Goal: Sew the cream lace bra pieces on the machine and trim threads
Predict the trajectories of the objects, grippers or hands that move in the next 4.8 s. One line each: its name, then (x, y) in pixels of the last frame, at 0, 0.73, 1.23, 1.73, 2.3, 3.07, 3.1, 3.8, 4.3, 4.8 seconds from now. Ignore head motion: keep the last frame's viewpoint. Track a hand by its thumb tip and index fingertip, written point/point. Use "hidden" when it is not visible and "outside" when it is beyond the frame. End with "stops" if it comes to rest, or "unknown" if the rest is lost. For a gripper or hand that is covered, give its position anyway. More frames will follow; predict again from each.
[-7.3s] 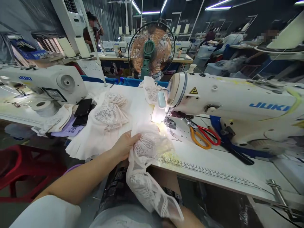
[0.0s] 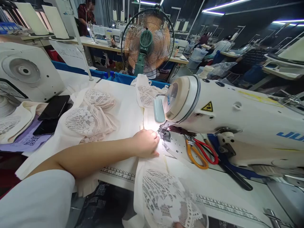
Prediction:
cream lace bra piece: (159, 199) (161, 200) (157, 191) (152, 174) (147, 167) (140, 158) (140, 158) (140, 164) (139, 166) (140, 162)
left hand: (158, 156)/(156, 140) (158, 153)/(157, 137) (157, 140)/(155, 132) (151, 129)/(148, 128) (164, 157)/(156, 150) (159, 153)/(159, 137) (159, 152)/(159, 136) (151, 152)/(157, 149) (152, 161)/(151, 157) (154, 155)/(155, 157)

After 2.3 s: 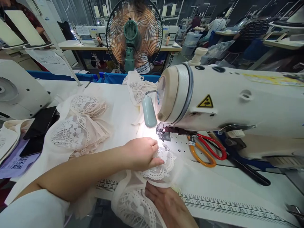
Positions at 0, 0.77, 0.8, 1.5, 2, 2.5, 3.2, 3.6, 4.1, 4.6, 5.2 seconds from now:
cream lace bra piece: (145, 179) (137, 168) (137, 168) (139, 172) (138, 176) (139, 170) (136, 159) (137, 153) (138, 145) (139, 142) (143, 150)
left hand: (164, 163)/(155, 154) (159, 157)/(157, 138) (159, 156)/(157, 138) (150, 157)/(157, 152) (151, 169)/(150, 163) (152, 161)/(155, 162) (152, 149)/(152, 153) (152, 145)/(154, 147) (151, 136)/(153, 137) (151, 139)/(151, 140) (147, 138)/(147, 139)
right hand: (169, 192)/(147, 179) (146, 171)/(134, 159) (145, 171)/(133, 159) (173, 157)/(163, 145) (169, 169)/(165, 171) (169, 166)/(166, 172) (164, 152)/(161, 158) (164, 157)/(157, 152) (170, 159)/(158, 152) (168, 160)/(158, 152) (154, 167)/(153, 173)

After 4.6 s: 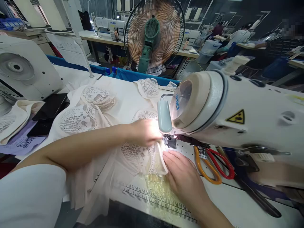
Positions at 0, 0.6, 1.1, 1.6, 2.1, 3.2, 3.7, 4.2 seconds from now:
cream lace bra piece: (144, 142) (147, 152) (150, 152) (151, 147) (151, 141) (151, 131) (152, 124) (153, 118)
left hand: (158, 142)/(157, 143) (153, 140)/(153, 141) (153, 147)/(153, 145) (157, 140)/(156, 140) (154, 159)/(152, 147) (150, 136)/(152, 123) unknown
right hand: (171, 167)/(162, 156) (157, 171)/(154, 177) (164, 165)/(160, 165) (164, 160)/(160, 158) (176, 177)/(163, 162) (180, 176)/(164, 153) (191, 193)/(164, 170) (176, 172)/(163, 159)

